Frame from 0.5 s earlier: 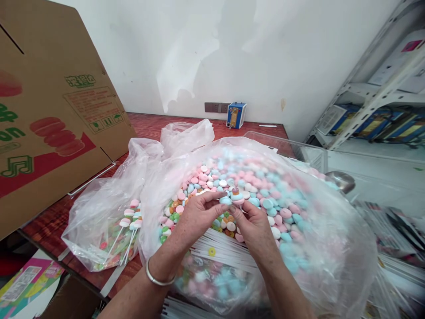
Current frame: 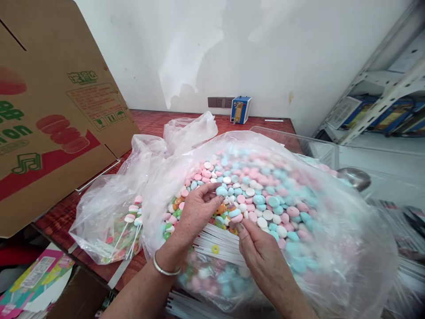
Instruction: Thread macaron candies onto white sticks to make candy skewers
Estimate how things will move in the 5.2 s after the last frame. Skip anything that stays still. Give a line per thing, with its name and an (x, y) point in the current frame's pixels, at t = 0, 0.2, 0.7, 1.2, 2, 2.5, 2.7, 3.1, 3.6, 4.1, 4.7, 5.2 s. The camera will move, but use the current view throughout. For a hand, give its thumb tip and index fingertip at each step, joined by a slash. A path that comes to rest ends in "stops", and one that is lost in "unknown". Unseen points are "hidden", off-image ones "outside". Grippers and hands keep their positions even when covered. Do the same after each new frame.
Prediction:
candy skewer on white stick: (236, 216) (235, 217) (233, 215) (234, 210) (215, 220) (215, 220) (217, 220) (216, 221) (219, 215) (213, 224) (218, 223) (223, 225)
blue macaron candy: (222, 191) (224, 193) (228, 199) (229, 202) (207, 210) (206, 211) (208, 210) (209, 211) (214, 205) (206, 214) (212, 214) (219, 215)
orange gummy ring: hidden hidden hidden hidden hidden hidden hidden hidden hidden (198, 206) (206, 207) (213, 207)
left hand: (225, 197)/(223, 184) (226, 200)/(226, 186) (232, 205)/(231, 195) (229, 209)/(236, 198) (190, 199)/(193, 202) (195, 200)/(199, 200) (201, 203)/(203, 203) (203, 208)/(206, 207) (189, 211)/(196, 206) (197, 205)/(200, 203) (206, 206)/(210, 203) (215, 209)/(215, 206)
right hand: (237, 223)/(235, 240) (236, 223)/(235, 242) (234, 220)/(225, 231) (232, 214)/(229, 228) (224, 228)/(221, 237) (221, 231)/(219, 240) (222, 229)/(220, 239) (219, 229)/(219, 246) (220, 222)/(218, 234) (217, 232)/(217, 247) (224, 233)/(217, 243) (223, 234)/(220, 250)

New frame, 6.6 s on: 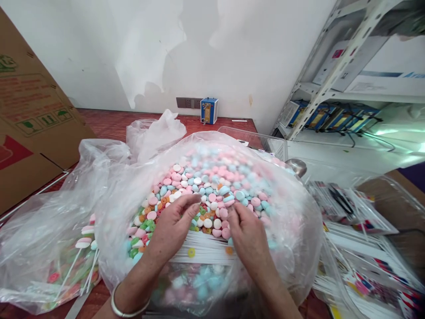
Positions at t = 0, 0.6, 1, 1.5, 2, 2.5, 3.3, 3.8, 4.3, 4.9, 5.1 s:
candy skewer on white stick: (228, 199) (252, 205) (257, 209) (235, 194) (232, 189) (220, 201) (237, 190) (227, 198) (223, 208) (214, 230) (214, 230)
blue macaron candy: (224, 191) (249, 193) (250, 196) (229, 184) (231, 179) (217, 190) (233, 182) (226, 186) (221, 194) (210, 217) (210, 217)
orange gummy ring: (221, 185) (247, 186) (247, 189) (226, 178) (230, 172) (214, 183) (230, 177) (225, 178) (219, 187) (206, 209) (207, 210)
pink and blue macaron candy: hidden hidden hidden (201, 199) (206, 206) (213, 205) (204, 202) (215, 208) (205, 199) (201, 195) (202, 197)
left hand: (200, 203)/(201, 196) (209, 202)/(215, 203) (239, 200)/(242, 199) (203, 199)/(206, 193) (210, 207)/(206, 196) (214, 206)/(217, 196) (210, 207)/(205, 197) (213, 204)/(216, 198) (211, 203)/(206, 193) (201, 202)/(200, 190) (203, 204)/(203, 190)
right hand: (231, 207)/(228, 221) (252, 213)/(245, 216) (255, 217)/(248, 223) (233, 204)/(230, 205) (224, 197)/(222, 195) (216, 210)/(216, 207) (237, 198)/(238, 201) (219, 209)/(214, 205) (221, 216)/(213, 221) (219, 235)/(210, 249) (218, 235)/(209, 250)

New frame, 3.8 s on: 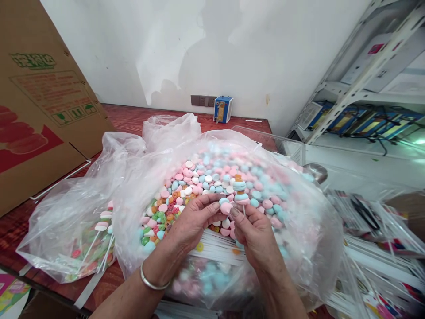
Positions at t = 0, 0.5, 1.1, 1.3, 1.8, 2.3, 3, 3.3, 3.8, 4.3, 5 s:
candy skewer on white stick: (241, 198) (236, 208) (226, 228) (225, 229) (224, 224) (206, 226) (131, 230) (102, 232) stops
blue macaron candy: (239, 186) (232, 194) (220, 215) (221, 215) (220, 211) (204, 214) (159, 217) (140, 218) (109, 220) stops
orange gummy ring: (238, 178) (231, 186) (217, 207) (218, 207) (218, 204) hidden hidden hidden hidden hidden hidden
pink and blue macaron candy: (226, 207) (216, 197) (211, 193) (213, 195) (217, 197) hidden hidden hidden (109, 209) stops
left hand: (224, 203)/(227, 197) (222, 202)/(217, 191) (213, 199)/(212, 187) (214, 201)/(214, 188) (216, 204)/(217, 193) (202, 189)/(207, 196) (121, 206)/(120, 207) (90, 199)/(94, 191) (178, 207)/(186, 204) (187, 190)/(194, 188) (195, 192)/(202, 191)
right hand: (231, 209)/(225, 204) (232, 216)/(223, 219) (229, 234)/(218, 246) (228, 234)/(217, 247) (224, 229)/(214, 241) (211, 240)/(203, 245) (212, 236)/(210, 237) (213, 235)/(211, 241) (214, 239)/(209, 244) (208, 231)/(203, 239) (230, 222)/(229, 219)

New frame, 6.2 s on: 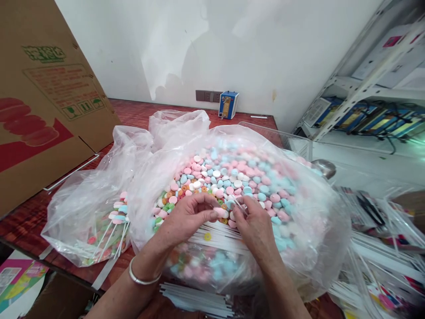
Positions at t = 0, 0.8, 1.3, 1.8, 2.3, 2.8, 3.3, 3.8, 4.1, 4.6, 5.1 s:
white stick: (238, 204) (244, 208) (227, 213) (257, 221) (254, 228) (249, 232) (248, 233) (240, 234) (238, 234) (233, 221) (230, 216)
pink and blue macaron candy: (220, 212) (227, 207) (215, 195) (215, 196) (215, 195) (215, 197) (215, 196) (215, 197) (217, 199) (217, 195) (228, 206)
left hand: (223, 212)/(220, 211) (229, 215)/(227, 200) (222, 199)/(214, 191) (221, 199)/(213, 193) (221, 198)/(212, 192) (221, 200)/(213, 194) (220, 200)/(213, 193) (220, 201)/(215, 195) (221, 201)/(217, 196) (222, 201)/(220, 191) (222, 217)/(228, 205)
right hand: (234, 205)/(233, 208) (231, 207)/(230, 209) (231, 221)/(230, 210) (246, 223)/(233, 214) (271, 241)/(246, 240) (259, 245)/(246, 229) (259, 245)/(242, 234) (241, 243)/(232, 230) (239, 243)/(230, 232) (240, 224)/(233, 204) (232, 216)/(229, 225)

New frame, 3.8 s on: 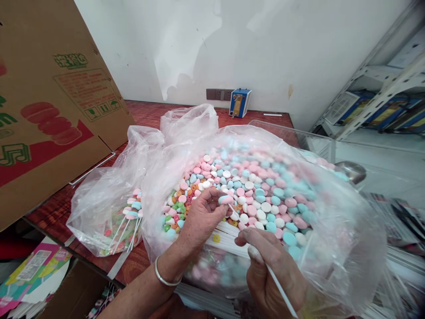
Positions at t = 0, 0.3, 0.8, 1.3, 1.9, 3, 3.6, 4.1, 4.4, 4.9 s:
white stick: (252, 241) (250, 241) (244, 225) (241, 219) (227, 208) (226, 212) (237, 204) (248, 205) (233, 191) (243, 196)
pink and blue macaron candy: (225, 199) (227, 201) (228, 197) (238, 209) (232, 213) (231, 216) (241, 208) (252, 208) (234, 191) (241, 188)
small gummy ring: hidden hidden hidden hidden hidden (212, 196) (235, 202) (246, 203) (230, 186) (238, 184)
pink and white macaron candy: hidden hidden hidden hidden hidden hidden hidden hidden (211, 180) (220, 204)
left hand: (231, 204)/(225, 197) (232, 203)/(228, 198) (233, 203)/(230, 192) (232, 220)/(239, 207) (203, 195)/(205, 195) (215, 199)/(212, 194) (213, 195)/(217, 185) (206, 186)/(213, 186) (213, 180)/(213, 173) (224, 204)/(222, 196)
right hand: (254, 250)/(243, 236) (251, 250)/(242, 237) (252, 229)/(244, 207) (242, 220)/(239, 229) (239, 220)/(238, 230) (237, 224)/(236, 235) (244, 216)/(240, 227) (255, 218)/(251, 222) (239, 198)/(234, 201) (235, 197)/(228, 195)

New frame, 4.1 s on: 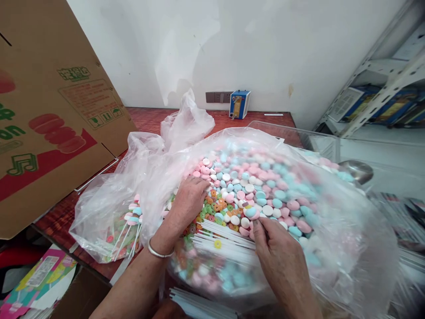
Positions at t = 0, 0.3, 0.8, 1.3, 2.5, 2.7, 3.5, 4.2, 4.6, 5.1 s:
white stick: (249, 209) (233, 195) (243, 200) (237, 208) (227, 216) (228, 216) (227, 214) (233, 217) (229, 219) (229, 223)
pink and blue macaron candy: (252, 212) (234, 194) (241, 192) (233, 200) (233, 227) (233, 228) (230, 222) (230, 213) (226, 215) (226, 219)
small gummy ring: (247, 206) (230, 189) (238, 187) (230, 194) (229, 219) (230, 220) (228, 215) (226, 208) (222, 211) (222, 213)
pink and white macaron candy: hidden (210, 184) (219, 209) (226, 209) (215, 192) (218, 194) (220, 200) (221, 202) (216, 205) (217, 208)
left hand: (206, 190)/(213, 189) (211, 184)/(212, 176) (222, 208)/(221, 200) (228, 208)/(223, 206) (219, 197)/(216, 187) (221, 200)/(219, 187) (223, 205)/(224, 196) (188, 193)/(196, 188) (194, 191)/(196, 191) (208, 198)/(208, 197)
right hand: (256, 222)/(253, 227) (239, 202)/(235, 205) (235, 201)/(228, 199) (226, 213)/(222, 206) (233, 239)/(237, 265) (235, 238)/(237, 265) (230, 229)/(222, 240) (236, 221)/(234, 228) (233, 222)/(230, 230) (233, 227)/(231, 238)

